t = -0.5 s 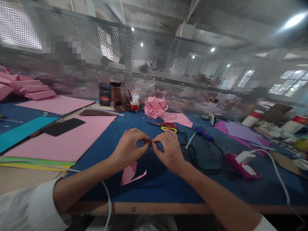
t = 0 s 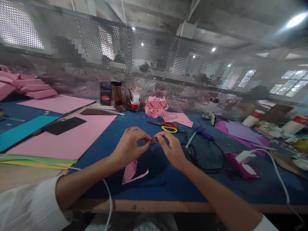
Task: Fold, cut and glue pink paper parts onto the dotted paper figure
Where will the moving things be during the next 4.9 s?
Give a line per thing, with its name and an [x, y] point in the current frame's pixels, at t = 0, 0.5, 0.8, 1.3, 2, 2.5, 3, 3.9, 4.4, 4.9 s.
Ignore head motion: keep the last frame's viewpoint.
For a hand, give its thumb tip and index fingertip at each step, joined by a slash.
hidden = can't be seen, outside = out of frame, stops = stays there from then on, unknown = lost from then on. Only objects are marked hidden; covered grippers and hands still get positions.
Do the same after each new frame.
right hand: [157, 137]/[154, 140] [153, 140]/[152, 141] [153, 141]/[152, 141] [152, 142]/[152, 140] [152, 142]/[152, 141] [152, 142]/[152, 141] [154, 142]/[151, 141] [153, 144]/[151, 142] stops

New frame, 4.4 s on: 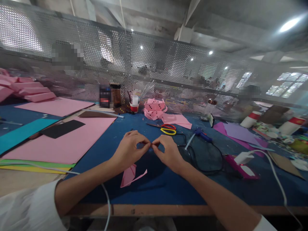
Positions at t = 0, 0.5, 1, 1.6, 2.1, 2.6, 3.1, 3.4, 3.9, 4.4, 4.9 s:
folded pink paper piece with black dots: [128, 175] [129, 175] [130, 175] [130, 173] [130, 174] [130, 174] [130, 174] [131, 173] [134, 169] [134, 160] [138, 158]
left hand: [149, 143]/[149, 147] [149, 144]/[149, 146] [149, 142]/[151, 143] [149, 142]/[150, 143] [149, 142]/[150, 144] [149, 142]/[150, 144] [149, 141]/[151, 143] [148, 140]/[150, 143] [146, 136]/[147, 137] [141, 131]/[141, 132] [140, 129]/[140, 132]
right hand: [153, 146]/[152, 147] [154, 147]/[152, 147] [155, 145]/[154, 145] [154, 143]/[154, 145] [154, 143]/[154, 146] [154, 142]/[153, 144] [154, 142]/[153, 144] [155, 140]/[152, 143] [160, 138]/[157, 135] [147, 162]/[143, 160] [151, 159]/[146, 160]

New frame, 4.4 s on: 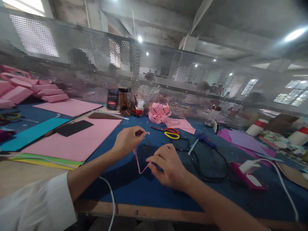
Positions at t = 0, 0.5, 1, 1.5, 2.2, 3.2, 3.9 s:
folded pink paper piece with black dots: [138, 162] [142, 160] [147, 139] [152, 137] [154, 139] stops
left hand: [146, 133]/[146, 135] [145, 132]/[145, 134] [142, 123]/[146, 127] [143, 122]/[147, 125] [144, 127]/[145, 125] [142, 126]/[143, 126] unknown
right hand: [151, 164]/[148, 162] [154, 161]/[150, 162] [166, 140]/[163, 141] [171, 137]/[168, 136] [169, 137]/[164, 136] [169, 137]/[167, 138] [167, 138]/[165, 141]

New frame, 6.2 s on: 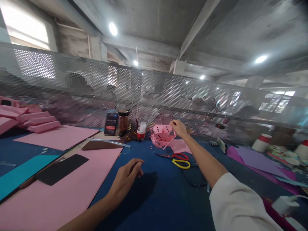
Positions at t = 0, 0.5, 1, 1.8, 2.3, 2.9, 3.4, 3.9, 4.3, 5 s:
folded pink paper piece with black dots: hidden [162, 134] [162, 150] [163, 150] [164, 153] [166, 156] [167, 160] [164, 160] [166, 153] [167, 122]
left hand: [141, 161]/[144, 163] [142, 162]/[145, 163] [142, 163]/[144, 163] [151, 151]/[150, 147] unknown

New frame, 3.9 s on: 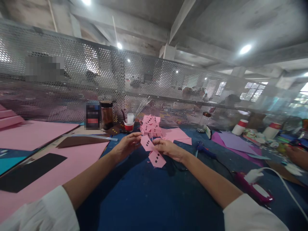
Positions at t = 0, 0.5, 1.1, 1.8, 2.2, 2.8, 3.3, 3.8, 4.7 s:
folded pink paper piece with black dots: [153, 151] [155, 144] [156, 112] [155, 114] [153, 113] [151, 115] [150, 117] stops
left hand: [141, 136]/[141, 134] [138, 136]/[140, 133] [140, 138]/[141, 138] stops
right hand: [153, 148]/[151, 144] [156, 141]/[154, 138] [159, 110]/[160, 107] [158, 114]/[158, 110] [156, 114]/[156, 111] unknown

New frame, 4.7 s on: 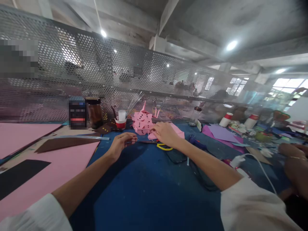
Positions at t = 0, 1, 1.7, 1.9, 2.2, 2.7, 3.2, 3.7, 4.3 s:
large pink paper sheet: [48, 176] [48, 176] [48, 176] [48, 176] [48, 176] [48, 176] [28, 189] [32, 191] [36, 192]
left hand: [134, 135]/[136, 136] [86, 154]/[88, 155] [82, 158]/[80, 151] [72, 158]/[71, 151] [73, 162]/[72, 154] [61, 201]/[67, 178] [63, 202]/[68, 178] [45, 193]/[52, 180] [22, 189]/[31, 175]
right hand: [153, 131]/[151, 131] [154, 158]/[150, 159] [152, 161]/[149, 161] stops

